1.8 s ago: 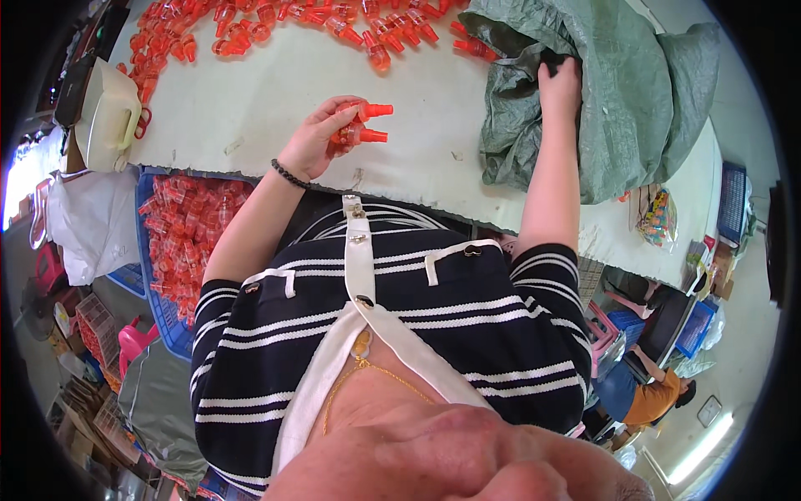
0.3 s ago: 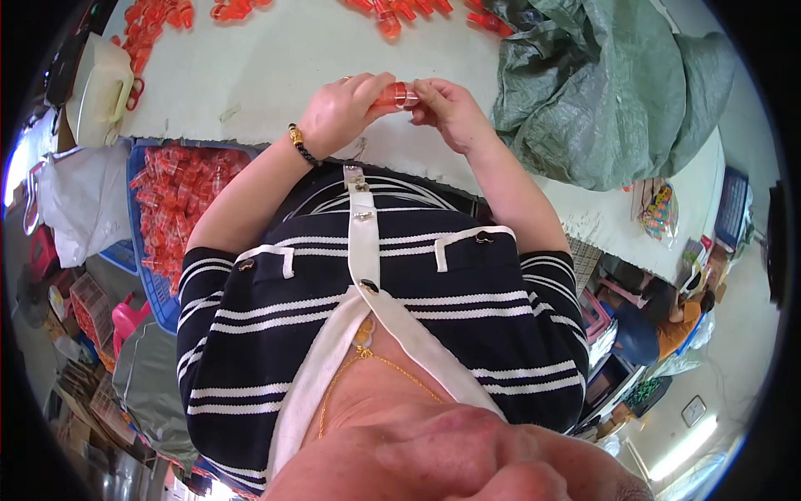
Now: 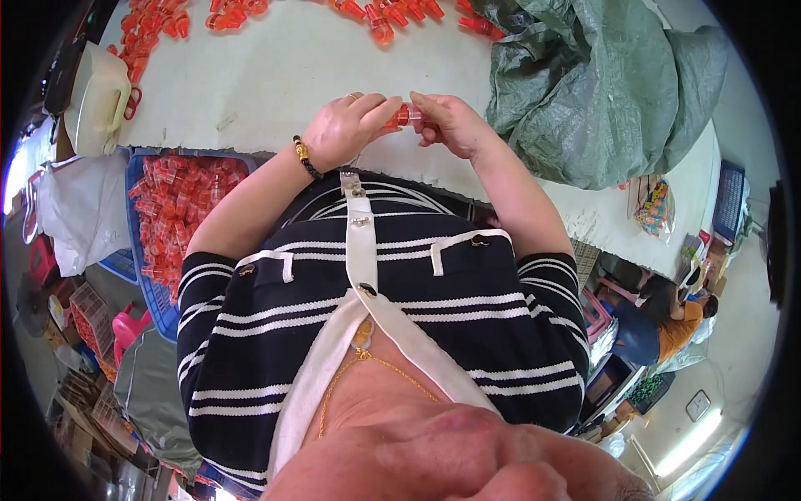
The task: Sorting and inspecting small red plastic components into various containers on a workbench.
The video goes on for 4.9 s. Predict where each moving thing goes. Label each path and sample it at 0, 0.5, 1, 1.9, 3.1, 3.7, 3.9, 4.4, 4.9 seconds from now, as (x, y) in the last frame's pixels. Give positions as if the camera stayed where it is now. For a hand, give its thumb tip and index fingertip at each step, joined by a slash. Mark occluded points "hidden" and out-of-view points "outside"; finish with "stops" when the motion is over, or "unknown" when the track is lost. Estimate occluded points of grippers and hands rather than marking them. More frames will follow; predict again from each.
green woven sack: (595, 88) (595, 88) (595, 88) (595, 88) (595, 88) (595, 88) (595, 88) (570, 77) (590, 103)
small red plastic bottle: (398, 118) (356, 66) (364, 62) (164, 178) hidden hidden hidden hidden hidden
small red plastic bottle: hidden (356, 94) (367, 92) (185, 185) hidden hidden hidden hidden hidden
small red plastic bottle: hidden hidden hidden hidden (367, 25) (361, 77) (348, 86) (339, 99) (431, 137)
small red plastic bottle: hidden hidden hidden hidden (457, 38) (348, 101) (333, 113) (328, 127) (406, 154)
clear plastic cap: (416, 116) (367, 52) (380, 50) (166, 161) hidden hidden hidden hidden hidden
left hand: (392, 125)/(398, 100) (340, 65)/(355, 73) (356, 62)/(367, 73) (169, 171)/(167, 168) (387, 57)/(378, 33) (344, 75)/(361, 76) (328, 79)/(350, 89) (333, 82)/(349, 101) (421, 118)/(426, 135)
right hand: (415, 92)/(410, 116) (521, 20)/(521, 18) (383, 102)/(378, 76) (377, 98)/(368, 94) (460, 39)/(462, 25) (524, 76)/(540, 60) (677, 153)/(689, 170) (660, 156)/(655, 156) (750, 141)/(739, 125)

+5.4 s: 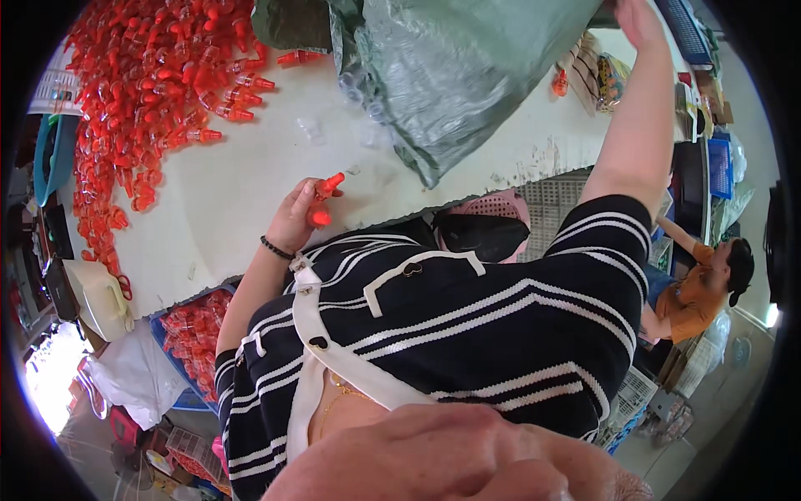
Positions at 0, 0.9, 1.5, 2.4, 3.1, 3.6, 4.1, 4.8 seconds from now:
green woven sack: (451, 69) (394, 55) stops
small red plastic bottle: (327, 187) (180, 222) (246, 182) (257, 200) (269, 208) (284, 213) (265, 205) (256, 197)
small red plastic bottle: (318, 215) (196, 236) (263, 201) (264, 232) (287, 233) (289, 236) (287, 228) (267, 215)
small red plastic bottle: (559, 83) (366, 173) (276, 182) (236, 202) stops
clear plastic cap: hidden hidden hidden (276, 171) (282, 194) (297, 201) (274, 192) (258, 182)
left hand: (309, 182)/(330, 186) (170, 232)/(184, 219) (234, 192)/(255, 179) (242, 205)/(255, 196) (269, 207)/(274, 203) (288, 221)/(272, 206) (277, 209)/(265, 200) (245, 202)/(258, 195)
right hand: outside (387, 194)/(369, 178) (308, 199)/(283, 183) (289, 176)/(269, 166) (283, 203)/(275, 190) (286, 191)/(295, 206) (275, 186)/(273, 182) (284, 145)/(280, 124)

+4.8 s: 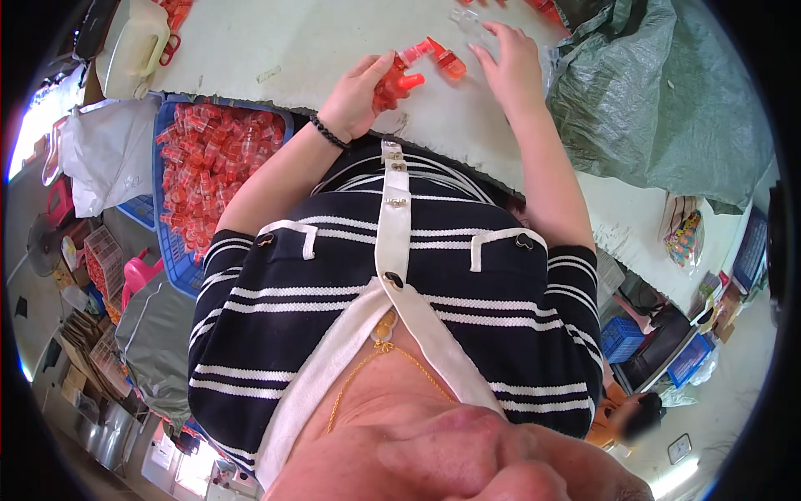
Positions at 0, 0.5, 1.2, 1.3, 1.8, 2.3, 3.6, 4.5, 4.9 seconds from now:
small red plastic bottle: (400, 61) (389, 41) (399, 83) (349, 81) hidden hidden hidden hidden hidden
small red plastic bottle: (396, 85) (393, 73) (361, 106) (356, 112) hidden hidden hidden hidden hidden
small red plastic bottle: (447, 60) (447, 60) (447, 60) (447, 60) (432, 57) (355, 66) (393, 78) (382, 86) (378, 89)
small red plastic bottle: hidden hidden hidden hidden hidden hidden hidden outside (412, 60)
clear plastic cap: (417, 51) (406, 29) (425, 70) (377, 67) hidden hidden hidden hidden hidden
clear plastic cap: (482, 40) (428, 75) hidden hidden hidden hidden hidden hidden hidden
clear plastic cap: (463, 19) (463, 19) (463, 19) (463, 19) (463, 19) (413, 10) (412, 85) (389, 99) (381, 106)
clear plastic cap: hidden hidden hidden hidden hidden hidden hidden (501, 76) (464, 64)
left hand: (390, 56)/(401, 62) (388, 39)/(390, 46) (391, 97)/(379, 66) (349, 98)/(334, 70) (222, 147)/(203, 129) (350, 49)/(379, 48) (409, 90)/(400, 73) outside (411, 62)/(412, 58)
right hand: (468, 46)/(480, 27) (427, 89)/(426, 59) (403, 91)/(390, 106) (400, 91)/(394, 99) (439, 64)/(449, 45) (421, 21)/outside (415, 90)/(409, 73) (491, 88)/(507, 69) (463, 79)/(456, 47)

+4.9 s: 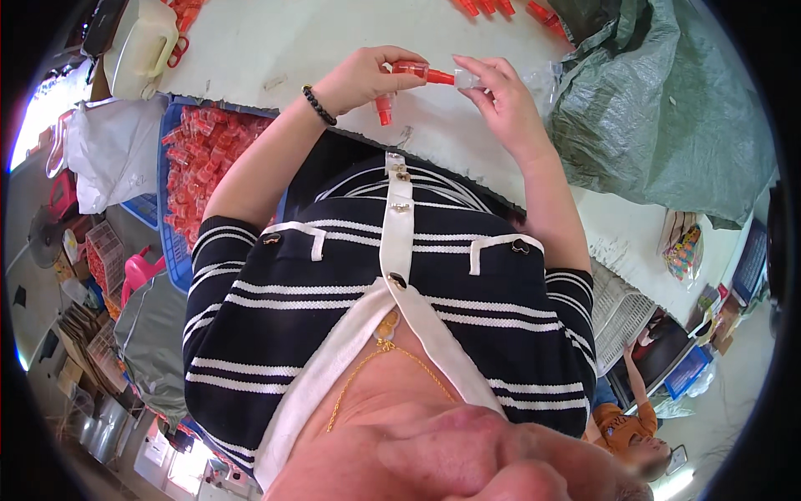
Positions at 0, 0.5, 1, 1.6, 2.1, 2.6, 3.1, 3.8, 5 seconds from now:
small red plastic bottle: (384, 106) (392, 126) (266, 116) hidden hidden hidden hidden hidden hidden
small red plastic bottle: (418, 73) (428, 88) (283, 106) hidden hidden hidden hidden hidden hidden
small red plastic bottle: hidden hidden hidden (480, 0) (411, 76) (403, 73) (415, 87) (405, 66) (230, 122)
small red plastic bottle: hidden hidden hidden outside (398, 95) (387, 96) (410, 117) (400, 97) hidden
clear plastic cap: (386, 118) (392, 137) hidden hidden hidden hidden hidden hidden hidden
clear plastic cap: (468, 79) (452, 90) (303, 105) hidden hidden hidden hidden hidden hidden
clear plastic cap: hidden hidden hidden hidden hidden (460, 86) (442, 91) (426, 62) (246, 114)
clear plastic cap: hidden hidden hidden hidden hidden (539, 76) (539, 76) (514, 70) hidden
left hand: (416, 76)/(417, 71) (430, 91)/(427, 91) (286, 118)/(280, 99) (333, 91)/(334, 72) (406, 67)/(411, 68) (386, 60)/(401, 65) (413, 93)/(411, 85) (392, 55)/(403, 65) (233, 128)/(224, 117)
right hand: (467, 93)/(461, 62) (445, 102)/(443, 73) (463, 60)/(466, 35) (492, 21)/(499, 10) (475, 94)/(481, 70) (458, 95)/(461, 67) (430, 99)/(429, 79) (506, 78)/(515, 56) (436, 82)/(435, 65)

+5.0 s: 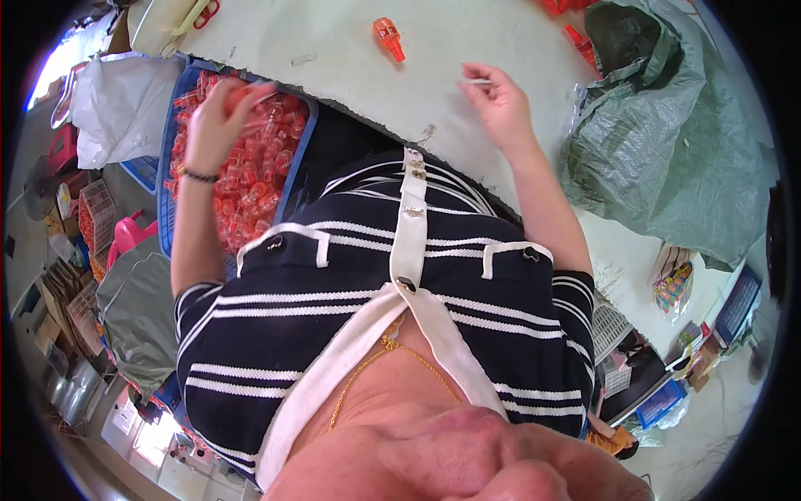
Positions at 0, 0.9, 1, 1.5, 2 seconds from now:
small red plastic bottle: (389, 39) (420, 34) (442, 42) (438, 50) (453, 81)
small red plastic bottle: (581, 45) (496, 53) (468, 70) (435, 88) (415, 110)
clear plastic cap: hidden hidden hidden (575, 90) (482, 85)
left hand: (251, 101)/(242, 88) (411, 50)/(416, 40) (428, 49)/(436, 50) (429, 56)/(438, 62) (435, 65)/(449, 98)
right hand: (463, 86)/(465, 69) (488, 58)/(494, 46) (463, 75)/(469, 62) (565, 88)/(584, 81) (476, 100)/(479, 66)

